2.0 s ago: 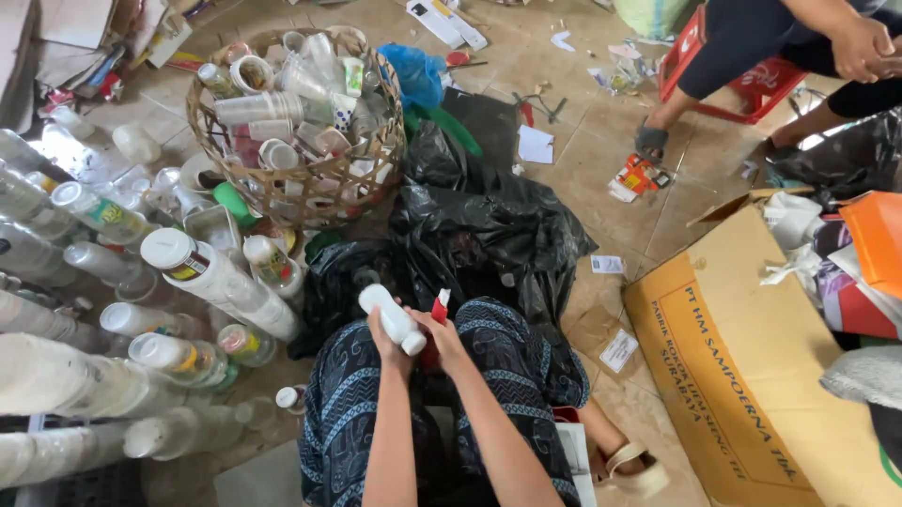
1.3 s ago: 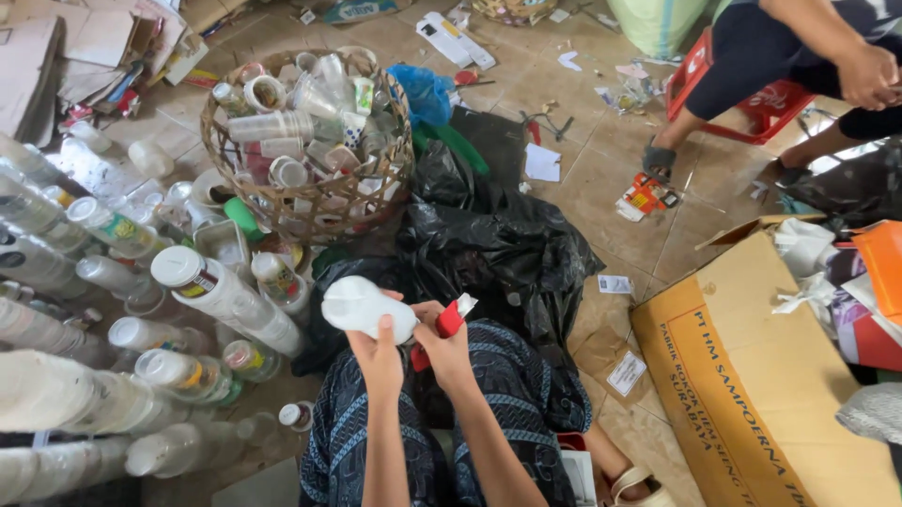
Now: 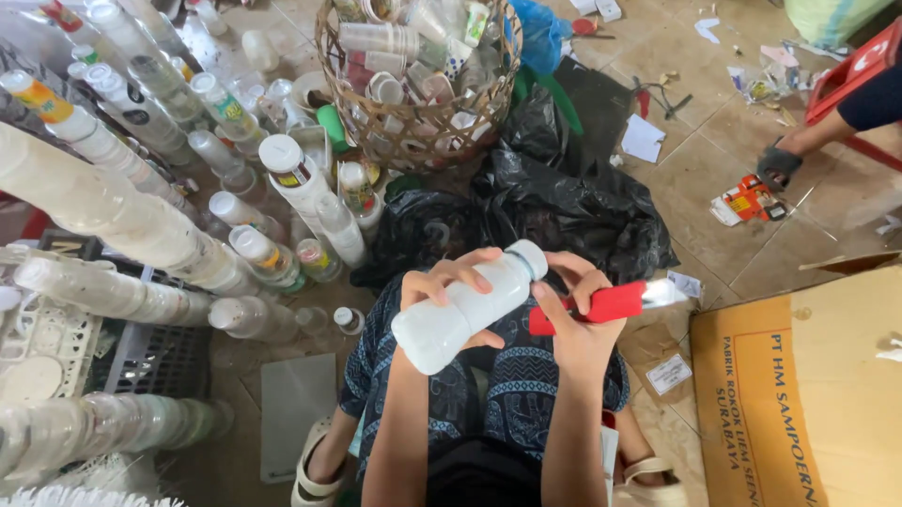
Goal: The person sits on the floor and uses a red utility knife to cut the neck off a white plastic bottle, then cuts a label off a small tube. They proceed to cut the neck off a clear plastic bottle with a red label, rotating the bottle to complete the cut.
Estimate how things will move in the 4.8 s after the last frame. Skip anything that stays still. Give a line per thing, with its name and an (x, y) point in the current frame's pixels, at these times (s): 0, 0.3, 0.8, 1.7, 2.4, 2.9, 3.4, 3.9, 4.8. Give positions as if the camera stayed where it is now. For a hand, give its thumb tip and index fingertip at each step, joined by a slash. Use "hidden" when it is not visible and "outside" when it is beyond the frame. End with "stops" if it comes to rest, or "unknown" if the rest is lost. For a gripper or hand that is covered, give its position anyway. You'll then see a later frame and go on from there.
white plastic bottle: (467, 307) (502, 314) (484, 330) (431, 319) (425, 289) (400, 278) (400, 291) (422, 292) (425, 280)
red utility knife: (609, 304) (600, 301) (587, 298) (552, 329) (555, 324) (522, 315) (514, 319) (506, 292) (509, 293)
left hand: (502, 346)/(446, 303) (533, 347)/(505, 334) (516, 362)/(494, 343) (469, 349)/(400, 298) (464, 321)/(386, 286) (431, 305)/(363, 273) (439, 319)/(364, 285) (471, 305)/(389, 300) (446, 289)/(389, 277)
right hand: (538, 292)/(585, 318) (539, 279)/(574, 318) (525, 285)/(563, 312) (575, 324)/(535, 327) (578, 314)/(554, 295) (517, 345)/(530, 258) (499, 348)/(513, 282) (495, 306)/(502, 271) (499, 305)/(499, 284)

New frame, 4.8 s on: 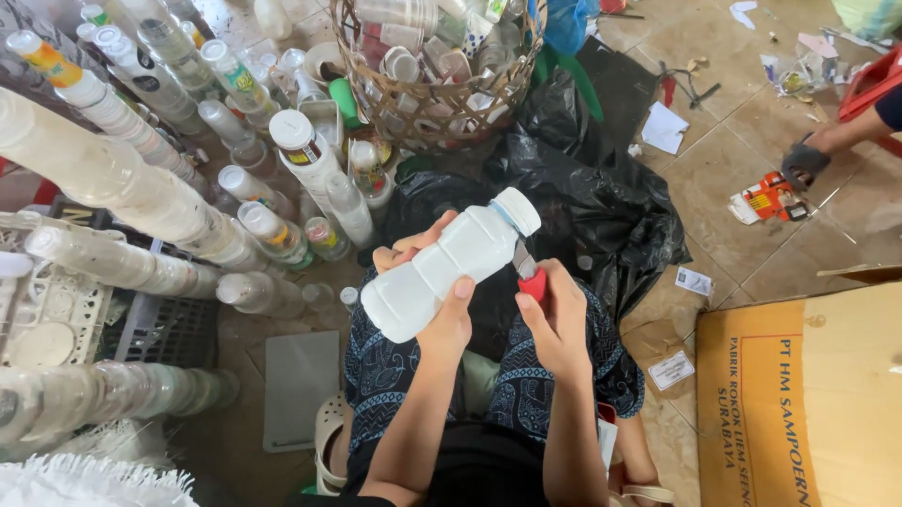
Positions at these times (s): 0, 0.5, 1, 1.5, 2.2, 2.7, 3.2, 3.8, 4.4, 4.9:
white plastic bottle: (447, 265) (428, 337) (426, 288) (418, 265) (432, 253) (442, 246) (440, 237) (448, 233) (450, 231) (449, 238)
red utility knife: (531, 282) (629, 274) (532, 316) (537, 325) (543, 327) (544, 322) (544, 317) (543, 310) (546, 309) (538, 309)
left hand: (468, 276)/(409, 260) (440, 317)/(397, 293) (443, 290)/(395, 248) (451, 256)/(413, 218) (459, 253)/(436, 200) (491, 234)/(450, 198) (492, 220)/(445, 188) (503, 215)/(453, 187) (499, 217)/(454, 185) (471, 221)/(442, 197)
right hand: (520, 294)/(521, 272) (635, 254)/(616, 256) (526, 328)/(519, 330) (526, 337)/(528, 341) (521, 332)/(539, 328) (523, 321)/(543, 320) (525, 318)/(547, 317) (524, 313)/(546, 311) (527, 312)/(549, 313) (518, 313)/(535, 318)

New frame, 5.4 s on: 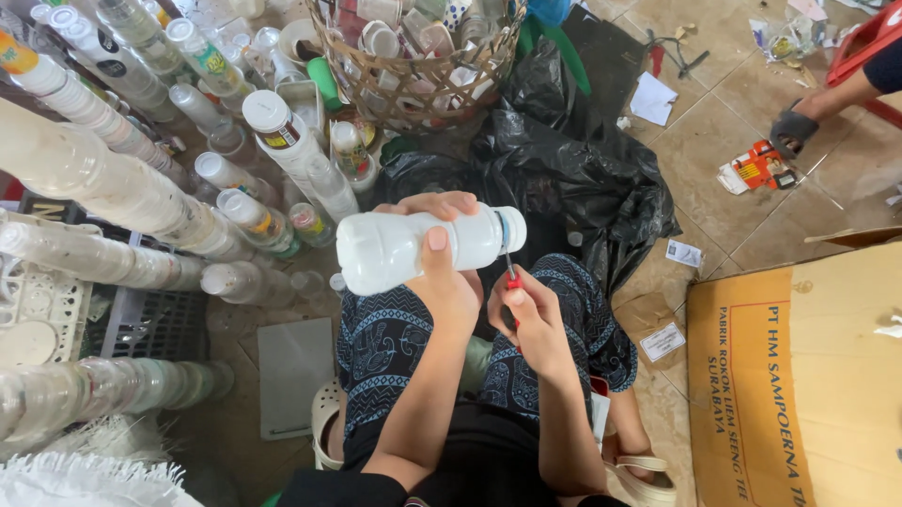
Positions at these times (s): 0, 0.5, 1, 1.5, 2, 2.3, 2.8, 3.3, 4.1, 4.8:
white plastic bottle: (427, 245) (419, 261) (399, 267) (407, 269) (423, 233) (416, 232) (424, 238) (476, 232) (429, 218) (444, 235)
red utility knife: (514, 292) (529, 310) (511, 327) (528, 340) (526, 328) (518, 331) (515, 333) (495, 329) (574, 294) (542, 283)
left hand: (438, 245)/(403, 209) (414, 260)/(389, 226) (389, 280)/(358, 243) (403, 298)/(378, 243) (435, 238)/(422, 196) (443, 246)/(430, 203) (425, 253)/(424, 207) (484, 213)/(478, 196) (401, 196)/(424, 188) (414, 210)/(436, 201)
right hand: (508, 284)/(500, 312) (558, 278)/(526, 320) (527, 302)/(506, 347) (556, 304)/(531, 360) (544, 283)/(537, 342) (533, 288)/(531, 347) (531, 290)/(524, 347) (527, 309)/(494, 350) (615, 271)/(569, 308) (501, 282)/(526, 253)

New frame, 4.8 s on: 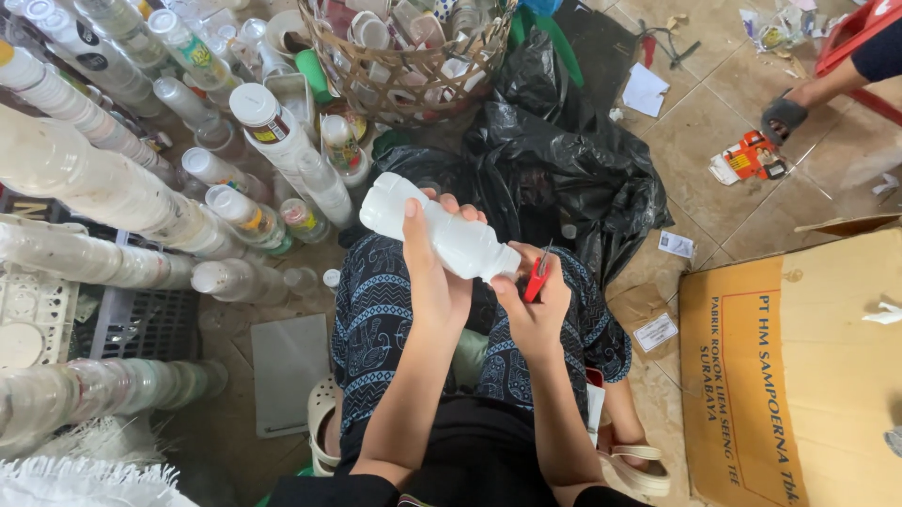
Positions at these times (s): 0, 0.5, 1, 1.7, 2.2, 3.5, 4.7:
white plastic bottle: (438, 230) (277, 236) (441, 13) stops
red utility knife: (537, 276) (558, 251) (567, 238) (549, 271) (565, 270) (565, 184) (594, 208)
white and green label strip: hidden hidden hidden (452, 248) (441, 244) (500, 187) (527, 220)
black plastic rim: hidden hidden hidden hidden hidden (488, 195) (512, 218)
left hand: (407, 205)/(429, 194) (333, 200)/(300, 160) (446, 246)/(435, 224) (450, 278)/(441, 274) (455, 265)/(451, 262) (485, 152)/(479, 132) (430, 168)/(471, 133)
right hand: (496, 275)/(521, 246) (542, 239)/(538, 222) (559, 226)/(548, 218) (547, 244)/(547, 251) (564, 247)/(560, 252) (516, 190)/(547, 187) (555, 198)/(584, 206)

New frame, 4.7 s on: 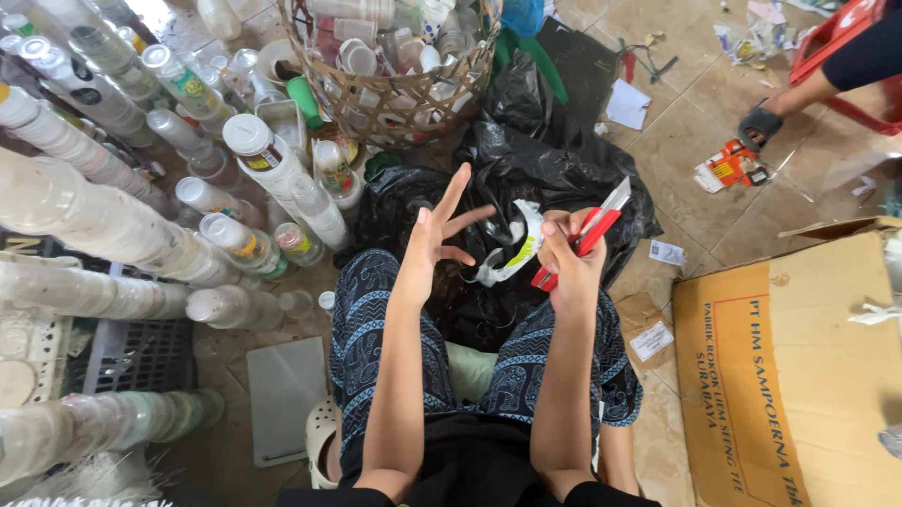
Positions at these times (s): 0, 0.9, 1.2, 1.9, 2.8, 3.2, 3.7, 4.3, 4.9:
red utility knife: (586, 234) (550, 284) (532, 285) (520, 283) (518, 281) (521, 282) (520, 283) (528, 290) (525, 292)
white and green label strip: (521, 246) (495, 241) (481, 232) (476, 229) (487, 236) (486, 246) stops
black plastic rim: (507, 245) (483, 252) (472, 247) (483, 246) (497, 250) (489, 231) (485, 264) (485, 269) (487, 279)
left hand: (426, 204)/(464, 166) (488, 235)/(491, 229) (471, 233)/(473, 226) (474, 229)/(471, 235) (488, 245)/(490, 240) (480, 245)/(488, 244) (471, 238)/(474, 236) (476, 244)/(478, 240) (477, 245)/(480, 243)
right hand: (549, 225)/(577, 232) (576, 264)/(528, 288) (544, 281)/(508, 238) (527, 290)/(515, 232) (521, 290)/(511, 232) (527, 291)/(505, 247) (525, 292)/(504, 249) (532, 298)/(510, 249) (528, 303)/(507, 270)

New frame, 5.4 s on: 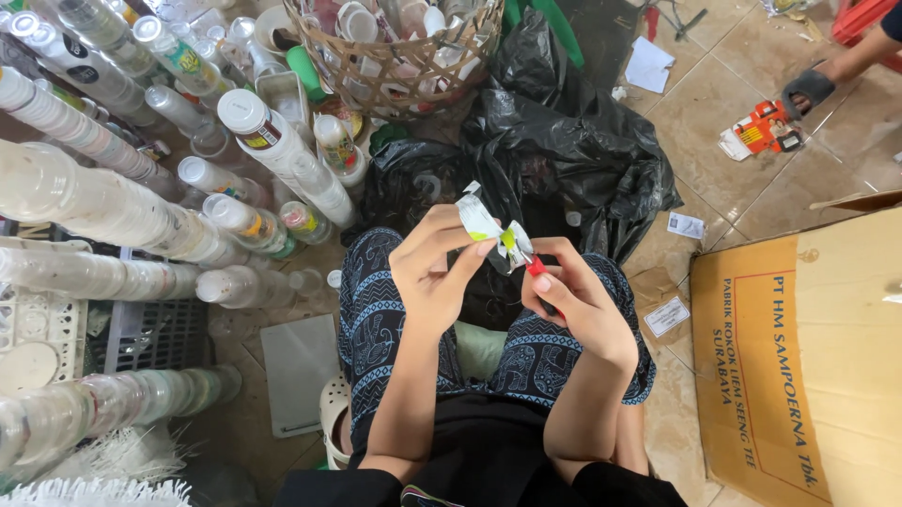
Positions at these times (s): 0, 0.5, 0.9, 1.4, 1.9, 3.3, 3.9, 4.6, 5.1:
red utility knife: (534, 268) (534, 262) (546, 265) (544, 203) (557, 236) (649, 220) (648, 217) (582, 215) (568, 219)
white and green label strip: (493, 228) (488, 238) (490, 271) (478, 215) (494, 217) (490, 257) (439, 221) (444, 191) hidden
black plastic rim: (503, 253) (514, 235) (521, 243) (480, 243) (500, 242) (552, 226) (592, 224) (524, 235) (521, 225)
left hand: (491, 234)/(494, 234) (502, 254)/(502, 258) (516, 271)/(521, 285) (472, 217)/(472, 219) (488, 208)/(492, 209) (494, 240)/(500, 226) (441, 198)/(438, 187) (445, 206)/(426, 183) (516, 243)/(518, 239)
right hand: (540, 277)/(518, 248) (532, 275)/(521, 245) (541, 274)/(541, 233) (544, 200)/(541, 200) (518, 244)/(516, 225) (621, 202)/(620, 196) (623, 201)/(624, 197) (550, 204)/(548, 198) (538, 209)/(534, 203)

